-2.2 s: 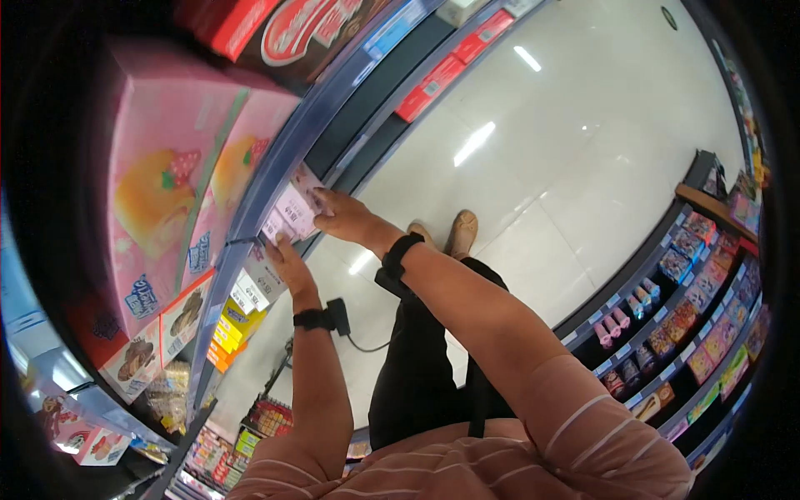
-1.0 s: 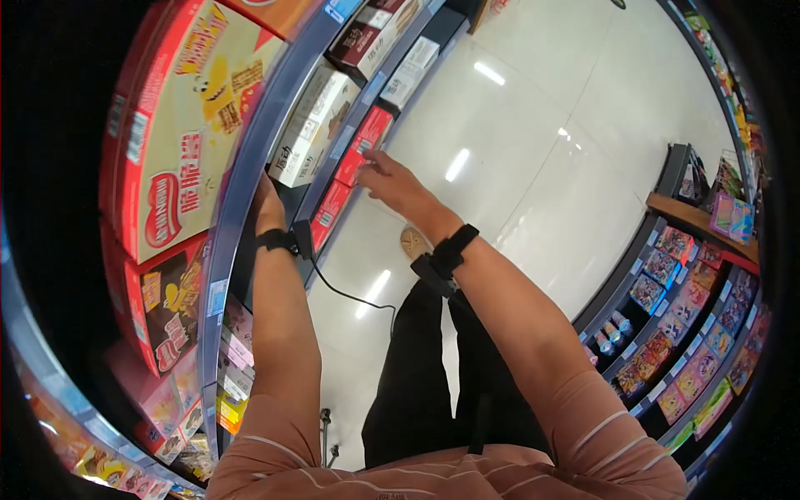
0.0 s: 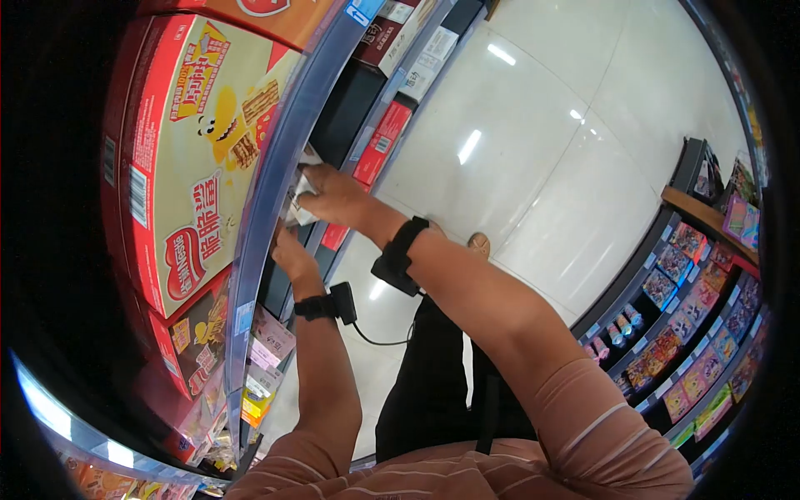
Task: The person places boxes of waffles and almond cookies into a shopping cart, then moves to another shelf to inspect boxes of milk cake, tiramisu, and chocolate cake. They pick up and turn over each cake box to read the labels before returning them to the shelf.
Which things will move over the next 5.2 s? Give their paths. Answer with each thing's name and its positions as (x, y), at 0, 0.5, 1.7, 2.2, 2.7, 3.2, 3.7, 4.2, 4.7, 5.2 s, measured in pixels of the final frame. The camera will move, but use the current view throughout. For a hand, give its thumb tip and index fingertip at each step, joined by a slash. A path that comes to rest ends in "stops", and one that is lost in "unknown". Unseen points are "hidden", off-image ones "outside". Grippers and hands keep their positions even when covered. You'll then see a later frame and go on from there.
pair of cream cake boxes: (301, 191) (295, 245) stops
pair of brown cake boxes: (390, 32) (390, 32) (397, 18) (361, 63) (324, 166) (323, 173) stops
white and blue milk cake box: hidden hidden outside outside outside outside outside outside (385, 52) (391, 47)
white and blue milk cake box: hidden hidden outside outside outside outside outside outside (356, 74) (366, 82)
left hand: (273, 214)/(267, 211) (291, 284)/(286, 280) (326, 32)/(312, 40) (321, 80)/(307, 83) (321, 211)/(312, 212) outside/(381, 2) outside outside (384, 61)/(362, 90) (474, 195)/(456, 201)
right hand: (299, 200)/(303, 170) (311, 248)/(308, 219) (429, 32)/(424, 23) (380, 43)/(370, 36) (358, 152)/(351, 130) (513, 23)/(504, 22) outside outside (414, 37)/(400, 25) (575, 102)/(558, 98)

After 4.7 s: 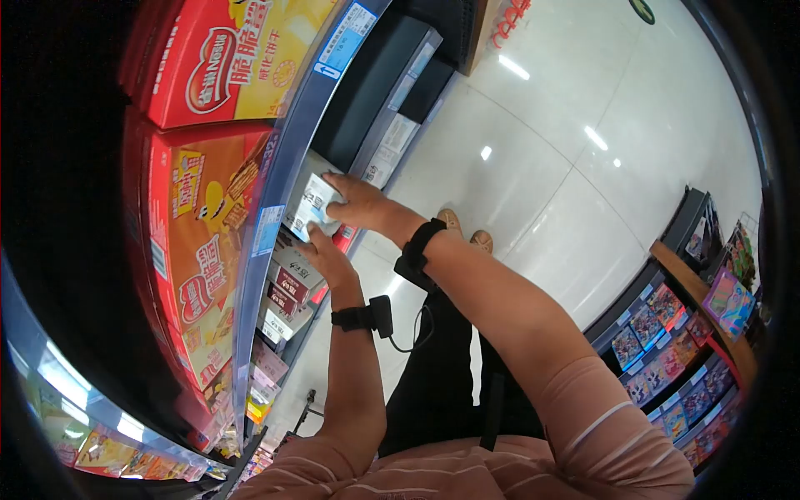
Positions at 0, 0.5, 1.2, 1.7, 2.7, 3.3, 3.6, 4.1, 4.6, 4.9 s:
left hand: (310, 224)/(306, 229) (383, 318)/(378, 312) (377, 450)/(382, 443) (429, 462)/(440, 455) (366, 491)/(373, 484) (323, 493)/(327, 486) (315, 493)/(320, 486) (305, 488)/(311, 480) (298, 480)/(303, 474) (296, 479)/(300, 473)
right hand: (326, 209)/(326, 175) (473, 257)/(470, 239) (611, 304)/(609, 299) (413, 399)/(419, 388) (277, 445)/(280, 440) (282, 459)/(285, 454) (290, 470)/(293, 465) (287, 481)/(289, 475) (289, 476)/(295, 466) (289, 474)/(297, 467)

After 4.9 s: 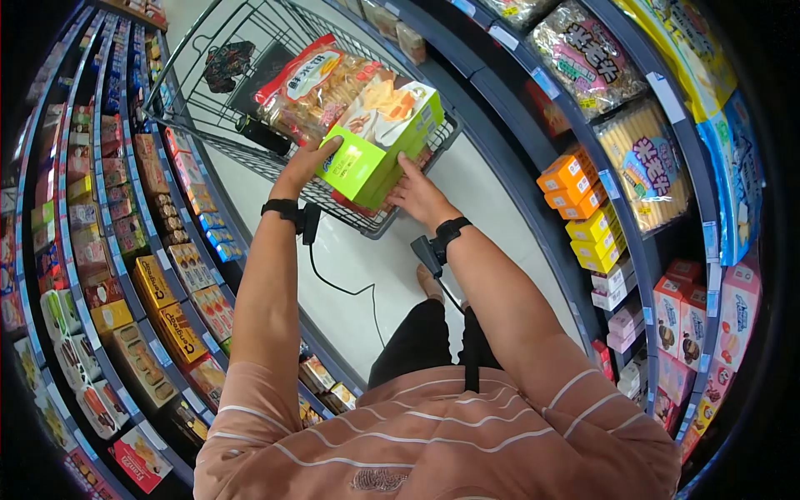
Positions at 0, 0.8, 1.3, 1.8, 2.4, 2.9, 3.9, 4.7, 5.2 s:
pair of lime green snack boxes: (380, 140) (480, 145) (540, 194) (540, 192) (536, 166) (546, 154) (535, 148) (543, 146) (543, 146)
left hand: (339, 139)/(336, 144) (447, 163)/(438, 154) (529, 211)/(511, 200) (516, 195)/(508, 190) (518, 160)/(500, 157) (523, 135)/(519, 146) (512, 135)/(517, 145) (511, 140)/(501, 154) (514, 281)/(497, 275)
right hand: (403, 153)/(388, 163) (511, 181)/(493, 172) (555, 229)/(537, 218) (553, 221)/(540, 216) (551, 187)/(527, 187) (560, 163)/(551, 164) (542, 158)/(536, 168) (560, 220)/(547, 220) (526, 369)/(521, 366)

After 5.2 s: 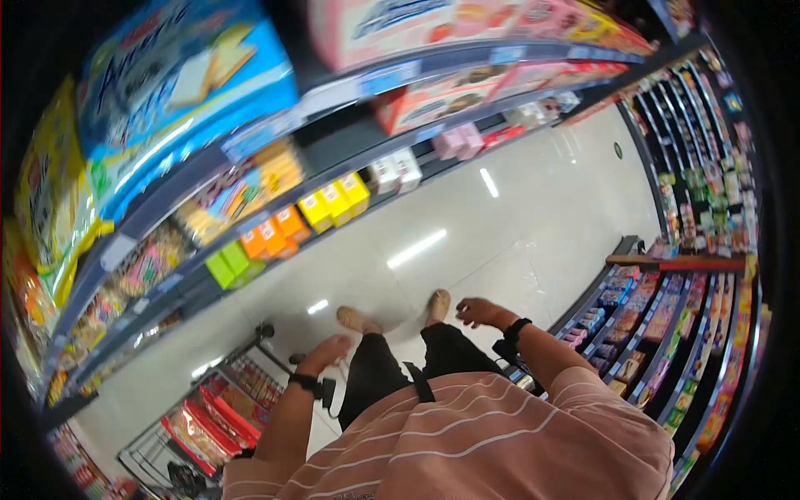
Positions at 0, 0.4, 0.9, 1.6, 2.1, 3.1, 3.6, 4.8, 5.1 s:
left hand: (350, 341)/(350, 344) (374, 338)/(358, 337) (526, 282)/(520, 280) (567, 197)/(562, 199) (596, 177)/(590, 181) (593, 148)/(590, 152) (564, 132)/(559, 133) (564, 121)/(561, 123) (569, 119)/(566, 121)
right hand: (456, 316)/(457, 311) (522, 339)/(515, 333) (566, 326)/(556, 327) (624, 254)/(622, 257) (642, 210)/(640, 213) (600, 148)/(598, 149) (566, 132)/(563, 134) (571, 106)/(563, 110) (567, 105)/(559, 106)

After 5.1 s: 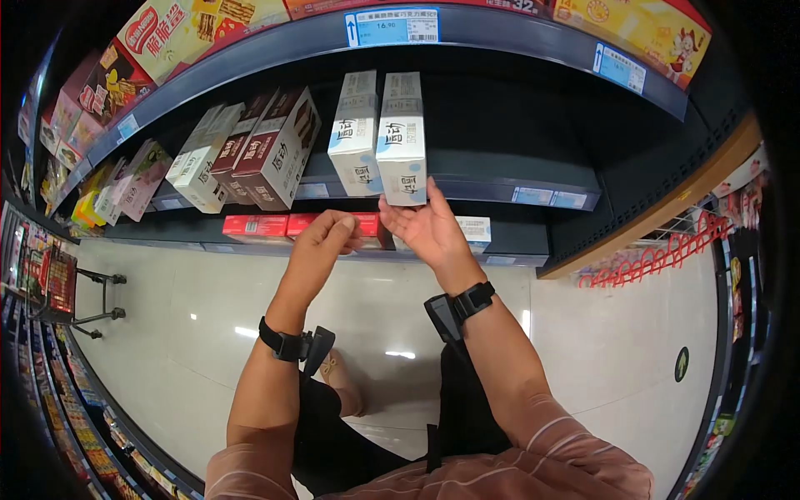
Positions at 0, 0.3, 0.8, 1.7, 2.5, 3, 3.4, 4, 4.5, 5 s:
white and blue milk cake box: (402, 137) (413, 164) (421, 202) (414, 238) (424, 248) (427, 250) (435, 250) (420, 259) (401, 280) (397, 283)
left hand: (348, 219)/(357, 226) (345, 212)/(355, 198) (360, 225)/(361, 209) (340, 229)/(353, 216) (347, 228)/(364, 219) (348, 230)/(363, 221) (353, 230)/(371, 224) (320, 218)/(349, 214) (320, 231)/(335, 217) (315, 234)/(335, 223)
right hand: (432, 179)/(399, 181) (425, 216)/(402, 204) (389, 259)/(389, 233) (499, 247)/(481, 232) (506, 265)/(489, 243) (508, 268)/(491, 244) (512, 266)/(497, 240) (486, 287)/(492, 227) (491, 291)/(475, 274) (489, 286)/(472, 248)

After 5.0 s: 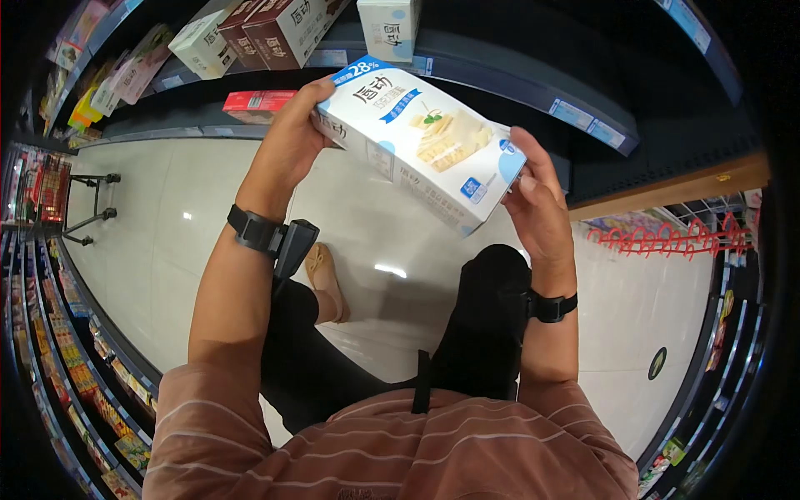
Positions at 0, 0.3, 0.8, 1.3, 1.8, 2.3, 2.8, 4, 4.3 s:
white and blue milk cake box: (419, 144) (417, 147) (431, 141) (435, 155) (458, 159) (485, 137) (505, 134) (591, 56) (591, 72)
left hand: (328, 81)/(352, 80) (327, 81)/(352, 89) (338, 103)/(352, 94) (342, 85)/(361, 85) (358, 74)/(392, 80) (382, 76)/(415, 104) (405, 88)/(431, 114) (545, 44)/(515, 36) (548, 69)/(520, 44)
right hand: (524, 176)/(508, 135) (519, 163)/(508, 129) (515, 208)/(529, 124) (529, 198)/(528, 138) (543, 164)/(507, 157) (567, 174)/(519, 164) (595, 175)/(549, 157) (645, 98)/(633, 89) (640, 109)/(635, 101)

